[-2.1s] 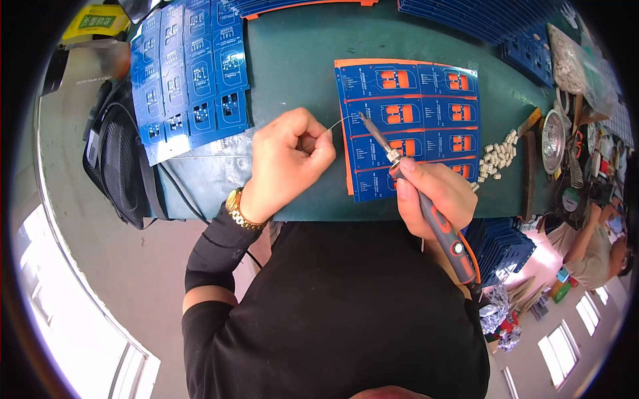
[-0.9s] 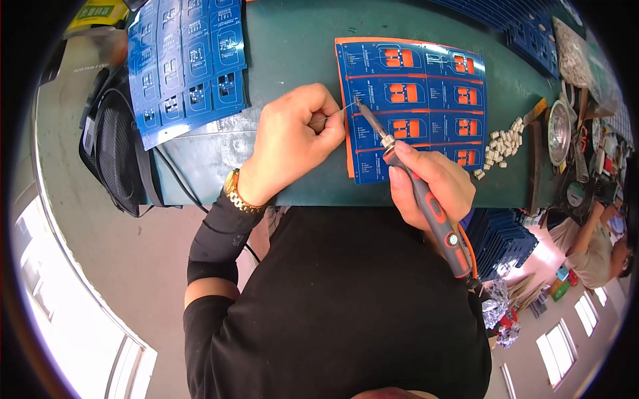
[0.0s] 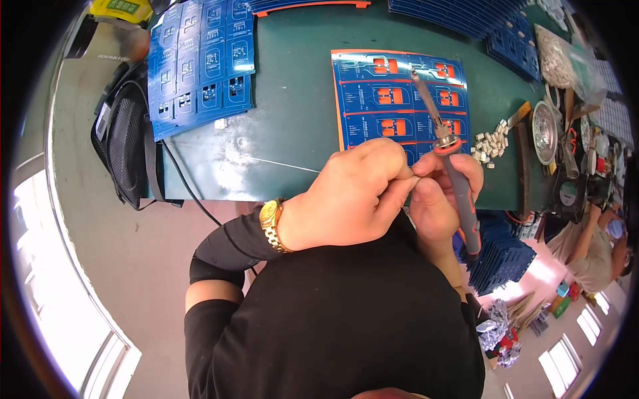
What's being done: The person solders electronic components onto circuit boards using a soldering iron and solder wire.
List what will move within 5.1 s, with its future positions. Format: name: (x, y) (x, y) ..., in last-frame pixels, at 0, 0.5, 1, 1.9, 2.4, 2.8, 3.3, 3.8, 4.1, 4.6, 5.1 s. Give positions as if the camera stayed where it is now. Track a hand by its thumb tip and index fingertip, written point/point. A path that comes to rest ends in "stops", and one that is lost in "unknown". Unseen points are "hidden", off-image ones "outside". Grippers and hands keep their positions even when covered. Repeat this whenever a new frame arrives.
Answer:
grey and orange soldering iron: (452, 172) (429, 170) (451, 164) (415, 193) (413, 198) (412, 204) (413, 227) (411, 228) (409, 232) (409, 233) (414, 202)
thin solder wire: (305, 170) (289, 171) (325, 154) (325, 144) (327, 145) (326, 149) (328, 171) (333, 175) (337, 176) (335, 177) (327, 145)
left hand: (404, 184)/(394, 183) (376, 186)/(376, 182) (311, 162)/(318, 156) (317, 148)/(315, 147) (322, 151)/(321, 149) (320, 156)/(315, 155) (324, 174)/(316, 178) (330, 177)/(323, 180) (335, 177)/(329, 180) (328, 178)/(325, 184) (319, 150)/(314, 154)
right hand: (418, 185)/(454, 157) (384, 180)/(413, 145) (432, 168)/(456, 139) (394, 182)/(398, 166) (396, 188)/(398, 172) (398, 196)/(400, 178) (398, 216)/(402, 200) (395, 219)/(398, 201) (393, 221)/(396, 205) (396, 224)/(398, 209) (396, 192)/(399, 173)

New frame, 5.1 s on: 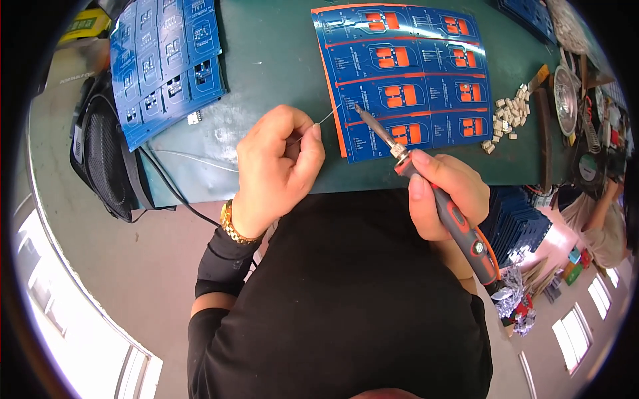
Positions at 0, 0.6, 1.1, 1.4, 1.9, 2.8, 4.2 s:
grey and orange soldering iron: (433, 190) (432, 180) (451, 177) (459, 174) (532, 173) (543, 113) (502, 88)
thin solder wire: (319, 123) (324, 124) (289, 129) (243, 130) (326, 171) (359, 33) (364, 34)
left hand: (312, 130)/(305, 136) (318, 130)/(310, 137) (278, 141)/(279, 149) (246, 136)/(261, 157) (498, 171)/(481, 179) (343, 43)/(349, 32) (347, 41)/(350, 35)
right hand: (411, 176)/(414, 154) (409, 168)/(413, 145) (427, 175)/(440, 150) (413, 190)/(433, 148) (502, 184)/(544, 163) (531, 88)/(541, 67) (473, 65)/(477, 46)

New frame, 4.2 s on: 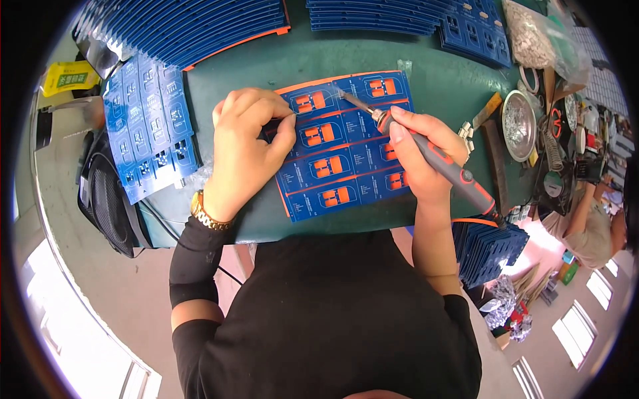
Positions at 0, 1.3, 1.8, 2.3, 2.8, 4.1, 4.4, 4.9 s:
grey and orange soldering iron: (419, 146) (428, 187) (418, 185) (416, 188) (416, 195) (420, 222) (415, 229) (419, 235)
thin solder wire: (298, 114) (314, 148) (312, 147) (319, 149) (325, 148) (337, 170) (342, 167) (343, 170)
left hand: (285, 121)/(285, 119) (299, 157)/(301, 151) (297, 153)/(300, 150) (304, 152)/(309, 151) (312, 153)/(316, 152) (321, 173)/(324, 171) (327, 173)/(331, 170) (330, 178)/(333, 171)
right hand: (391, 129)/(394, 110) (403, 169)/(408, 158) (397, 167)/(399, 156) (396, 168)/(399, 155) (397, 175)/(400, 163) (399, 200)/(402, 190) (393, 205)/(399, 194) (396, 208)/(399, 199)

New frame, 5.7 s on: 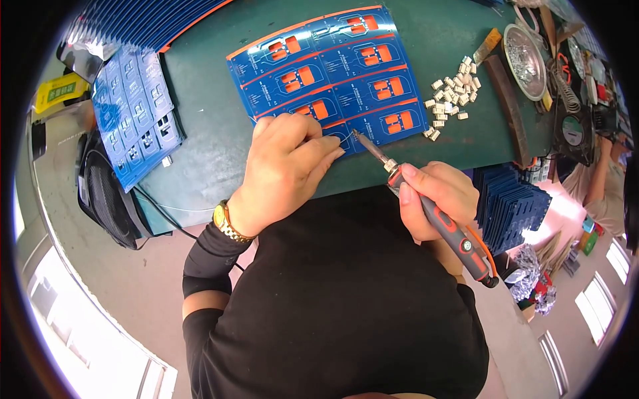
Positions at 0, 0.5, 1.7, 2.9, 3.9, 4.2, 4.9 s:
grey and orange soldering iron: (425, 201) (429, 206) (550, 179) (578, 138) stops
thin solder wire: (343, 141) (349, 142) (231, 49) (221, 99) (219, 89) (213, 112) (210, 109)
blue circuit board panel: (330, 86) (330, 86) (330, 86) (357, 109) outside outside outside
left hand: (329, 156)/(333, 143) (337, 156)/(341, 142) (226, 85)/(204, 56) (249, 118)/(268, 89) (255, 122)/(258, 109) (233, 131)/(236, 121) (224, 135)/(227, 124)
right hand: (403, 183)/(405, 165) (404, 186)/(408, 169) (543, 139)/(554, 133) (476, 131)/(486, 94) (541, 3)/outside outside outside

